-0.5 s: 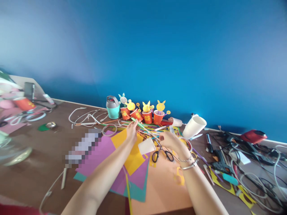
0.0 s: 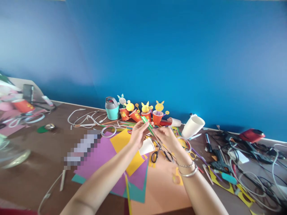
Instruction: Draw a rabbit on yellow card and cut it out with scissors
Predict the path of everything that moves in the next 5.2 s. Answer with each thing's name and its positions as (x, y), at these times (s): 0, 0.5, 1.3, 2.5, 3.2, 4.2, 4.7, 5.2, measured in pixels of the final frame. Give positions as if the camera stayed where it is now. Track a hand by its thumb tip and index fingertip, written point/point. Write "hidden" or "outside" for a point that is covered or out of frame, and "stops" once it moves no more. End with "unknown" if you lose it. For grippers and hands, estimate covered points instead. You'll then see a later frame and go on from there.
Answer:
bundle of green and white straws: (151, 129) (152, 135) (155, 142) (155, 147) (151, 147) stops
left hand: (150, 122)/(147, 122) (154, 126)/(153, 125) (159, 132)/(158, 132) (159, 131)/(160, 137) (159, 130)/(162, 132) (160, 133)/(160, 135) stops
right hand: (152, 129)/(152, 136) (149, 136)/(150, 141) (161, 123)/(159, 124) (161, 124)/(161, 125) (156, 126)/(155, 127) (158, 124)/(154, 122) (158, 126)/(154, 123) (157, 127)/(153, 124)

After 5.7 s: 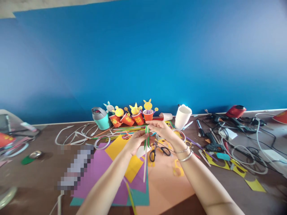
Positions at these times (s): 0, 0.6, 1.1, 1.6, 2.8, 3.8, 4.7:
bundle of green and white straws: (146, 148) (147, 149) (148, 148) (149, 148) (146, 145) (144, 141) (143, 144)
roll of clear tape: hidden hidden hidden hidden hidden (153, 124) (156, 133)
left hand: (152, 134)/(152, 135) (152, 134)/(153, 134) (152, 133)/(153, 134) (153, 134)/(154, 134) (149, 132)/(150, 132) (145, 129)/(147, 129) (150, 135)/(152, 136)
right hand: (147, 127)/(144, 124) (146, 128)/(144, 130) (146, 127)/(145, 130) (146, 128)/(145, 130) (163, 135)/(161, 136) (154, 128)/(153, 126) (154, 122)/(152, 130)

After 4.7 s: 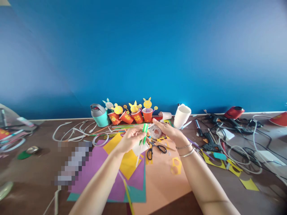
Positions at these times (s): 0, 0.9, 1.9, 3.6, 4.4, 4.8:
bundle of green and white straws: (142, 142) (142, 136) (140, 132) (126, 125) (133, 128) (137, 129)
roll of clear tape: (155, 131) (153, 132) (152, 134) (137, 124) (143, 127) (147, 128)
white paper cup: (140, 148) (140, 148) hidden (137, 145) (139, 141) (139, 141)
left hand: (149, 133)/(150, 134) (148, 131)/(150, 131) (144, 131)/(147, 128) (130, 123)/(131, 120) (134, 126)/(135, 123) (137, 128)/(139, 125)
right hand: (153, 120)/(150, 128) (149, 120)/(151, 131) (148, 122)/(151, 132) (146, 140)/(145, 140) (140, 131)/(139, 123) (146, 130)/(143, 125)

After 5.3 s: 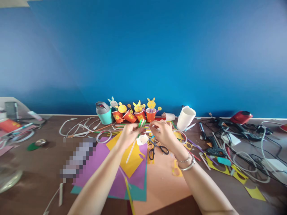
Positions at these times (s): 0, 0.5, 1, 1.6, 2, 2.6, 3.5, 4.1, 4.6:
bundle of green and white straws: (136, 138) (139, 143) (139, 143) (140, 144) (143, 147) (142, 150) (139, 144) (137, 142) (136, 142)
left hand: (146, 128)/(147, 129) (150, 131)/(149, 130) (152, 134)/(150, 135) (152, 134)/(151, 135) (152, 136)/(153, 137) (153, 138)/(153, 142) (149, 128)/(147, 130) stops

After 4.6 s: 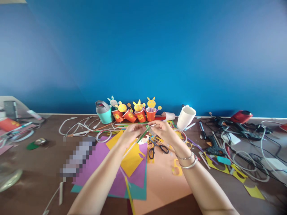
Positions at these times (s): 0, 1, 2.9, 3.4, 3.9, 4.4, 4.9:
bundle of green and white straws: (136, 142) (137, 139) (140, 145) (139, 147) (137, 147) (134, 147) (128, 136)
roll of clear tape: (153, 126) (150, 127) (149, 126) (147, 128) (145, 127) (147, 129) (153, 126)
left hand: (149, 128)/(147, 130) (150, 142)/(149, 140) (150, 140)/(149, 142) (151, 141)/(149, 143) (151, 138)/(148, 139) (148, 131)/(149, 130) (144, 131)/(148, 131)
right hand: (150, 128)/(147, 125) (147, 130)/(147, 126) (148, 124)/(150, 121) (146, 126)/(148, 122) (145, 129)/(146, 123) (148, 132)/(145, 126) (153, 121)/(153, 118)

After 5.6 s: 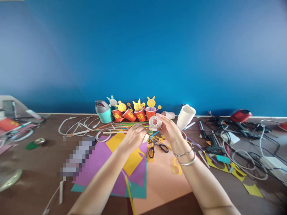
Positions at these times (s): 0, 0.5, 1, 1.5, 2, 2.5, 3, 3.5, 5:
bundle of green and white straws: (132, 134) (126, 137) (128, 134) (129, 140) (132, 139) (133, 141) (135, 143) (138, 147) (140, 151)
roll of clear tape: (155, 123) (151, 124) (148, 125) (150, 124) (146, 127) (152, 129) stops
left hand: (146, 132)/(149, 132) (144, 130)/(147, 130) (142, 130)/(147, 128) (148, 132)/(149, 137) (144, 129)/(146, 131) (150, 126)/(149, 130) (149, 129)/(149, 124) (150, 130)/(149, 126) (147, 127)/(145, 125)
right hand: (159, 114)/(157, 116) (153, 122)/(152, 116) (150, 127)/(149, 121) (152, 125)/(151, 118) (145, 131)/(145, 122) (152, 133)/(147, 123) (153, 134)/(147, 125) (154, 134)/(148, 126) (151, 131)/(147, 128)

